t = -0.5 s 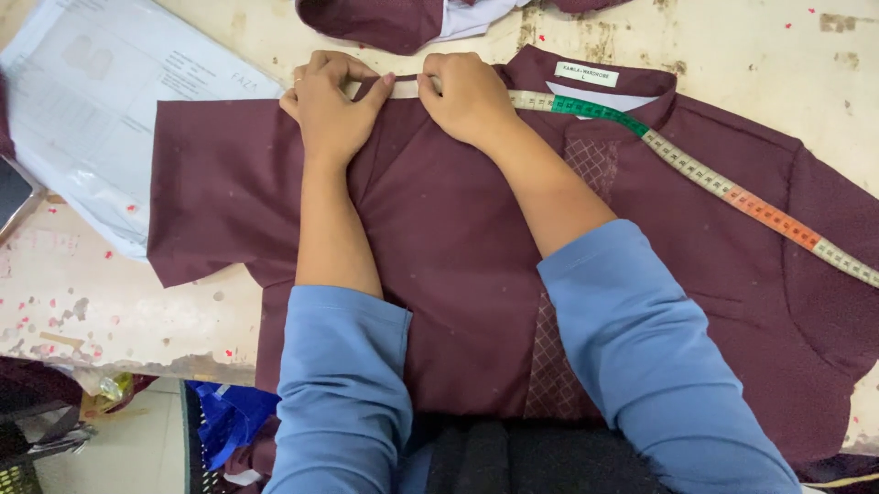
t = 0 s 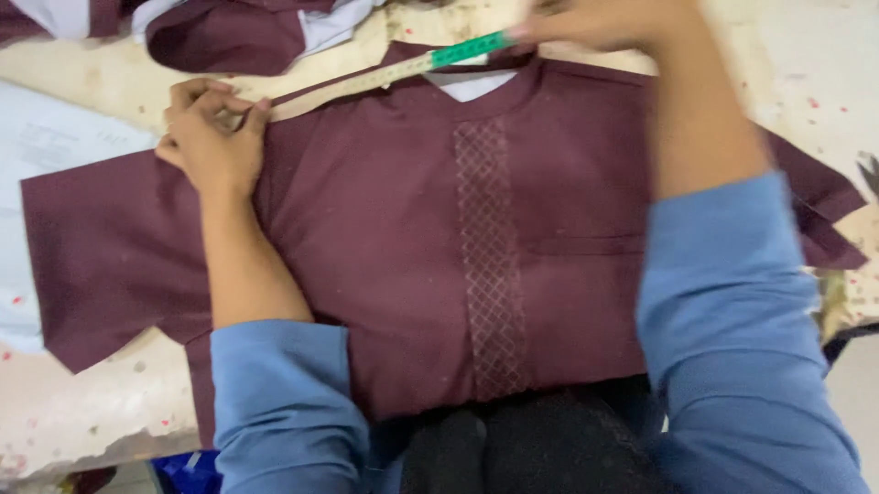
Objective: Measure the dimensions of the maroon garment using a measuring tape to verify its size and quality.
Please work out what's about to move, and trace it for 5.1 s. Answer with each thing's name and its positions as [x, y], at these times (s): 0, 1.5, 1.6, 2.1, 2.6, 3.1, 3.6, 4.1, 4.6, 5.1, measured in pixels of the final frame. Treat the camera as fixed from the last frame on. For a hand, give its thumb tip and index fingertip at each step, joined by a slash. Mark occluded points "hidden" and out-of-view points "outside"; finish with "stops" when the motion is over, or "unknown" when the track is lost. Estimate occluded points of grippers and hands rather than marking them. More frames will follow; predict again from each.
multicolored measuring tape: [460, 52] [494, 90] [491, 91] [493, 90] [494, 90] [494, 92] [491, 90] [503, 100] [660, 239] [823, 266]
maroon short-sleeved shirt: [439, 233] [439, 233] [439, 233] [463, 232] [473, 243] stops
stack of white papers: [48, 151] [48, 151] outside [60, 139] stops
left hand: [269, 103]/[236, 97] [137, 101]/[98, 126] [172, 106]/[109, 130] [137, 104]/[92, 122] [132, 139]/[65, 159] [134, 139]/[66, 156] [134, 137]/[65, 156] [465, 135]/[458, 90] [584, 276]/[545, 265] [859, 247]/[824, 216]
right hand: [509, 30]/[512, 60] [649, 83]/[658, 72] [646, 85]/[656, 74] [648, 80]/[657, 68] [649, 81]/[658, 69] [650, 81]/[660, 69] [648, 80]/[658, 68] [668, 74]/[671, 63] [861, 252]/[854, 240] [851, 309]/[870, 253]

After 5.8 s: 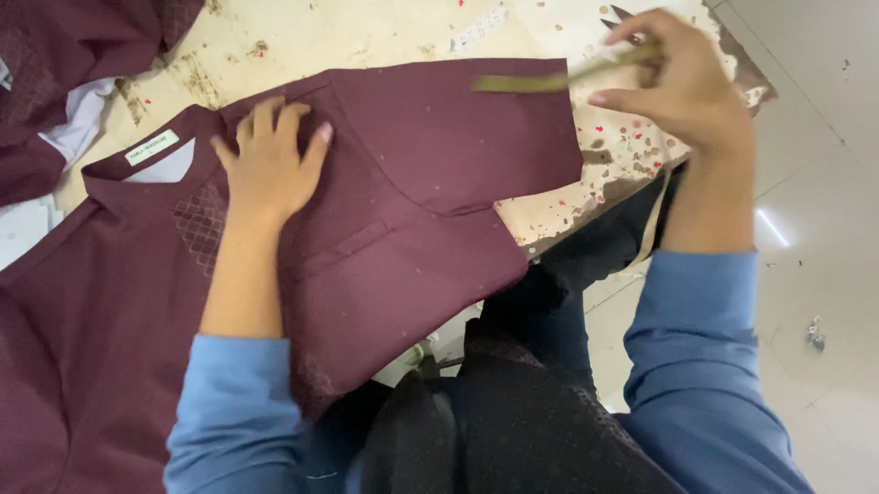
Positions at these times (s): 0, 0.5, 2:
multicolored measuring tape: [625, 58] [535, 11] [576, 103]
maroon short-sleeved shirt: [199, 281] [228, 286] [215, 282]
left hand: [326, 123]/[307, 109] [307, 93]/[305, 95] [283, 74]/[278, 73]
right hand: [596, 99]/[611, 48] [518, 13]/[553, 4] [601, 103]/[584, 97]

